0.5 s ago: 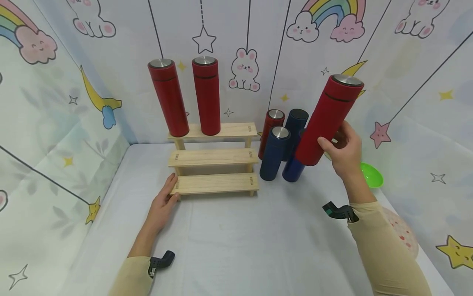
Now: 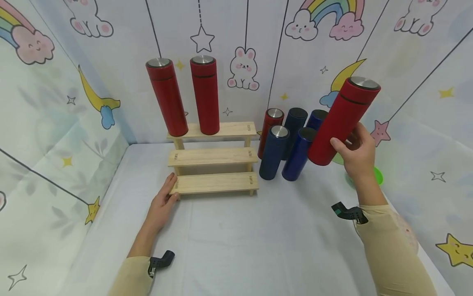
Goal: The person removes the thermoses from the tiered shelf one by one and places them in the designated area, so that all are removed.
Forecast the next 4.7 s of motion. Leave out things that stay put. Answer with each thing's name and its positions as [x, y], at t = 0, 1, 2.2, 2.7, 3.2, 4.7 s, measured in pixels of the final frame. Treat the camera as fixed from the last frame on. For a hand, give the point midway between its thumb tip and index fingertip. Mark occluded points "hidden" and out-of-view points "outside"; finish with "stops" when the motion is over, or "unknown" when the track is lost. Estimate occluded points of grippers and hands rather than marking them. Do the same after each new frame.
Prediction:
red thermos with steel cap: [343, 121] [338, 138] [326, 152] stops
right hand: [339, 125] [337, 140] [328, 155] [328, 155] [344, 135] [288, 99]

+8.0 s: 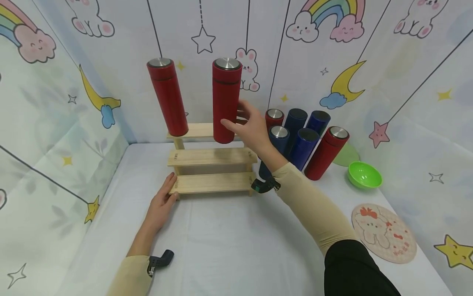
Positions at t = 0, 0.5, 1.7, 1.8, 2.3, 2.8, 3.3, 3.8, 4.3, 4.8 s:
red thermos with steel cap: [225, 101] [238, 119] [274, 149] [278, 152] [288, 163] [288, 171] stops
right hand: [227, 110] [240, 128] [276, 158] [280, 159] [290, 168] [291, 176] [292, 179] [292, 180] [302, 172] [316, 135]

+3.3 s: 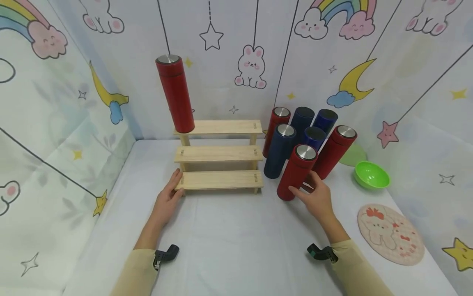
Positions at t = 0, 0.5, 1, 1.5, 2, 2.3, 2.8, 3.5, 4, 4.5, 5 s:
red thermos with steel cap: [176, 94] [176, 94] [176, 94] [176, 94] [176, 94] [176, 94] [176, 94] [176, 94] [176, 94] [178, 95] [190, 99]
right hand: [298, 178] [298, 179] [308, 171] [323, 134] [277, 116] [251, 113] [215, 106] [193, 100] [181, 98] [181, 99] [192, 105]

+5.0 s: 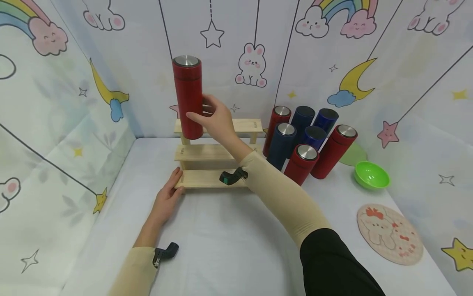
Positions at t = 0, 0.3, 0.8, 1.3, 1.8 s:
red thermos with steel cap: [190, 97] [199, 109] [236, 140] [273, 178] [333, 183]
right hand: [192, 103] [203, 115] [239, 147] [276, 185] [329, 189]

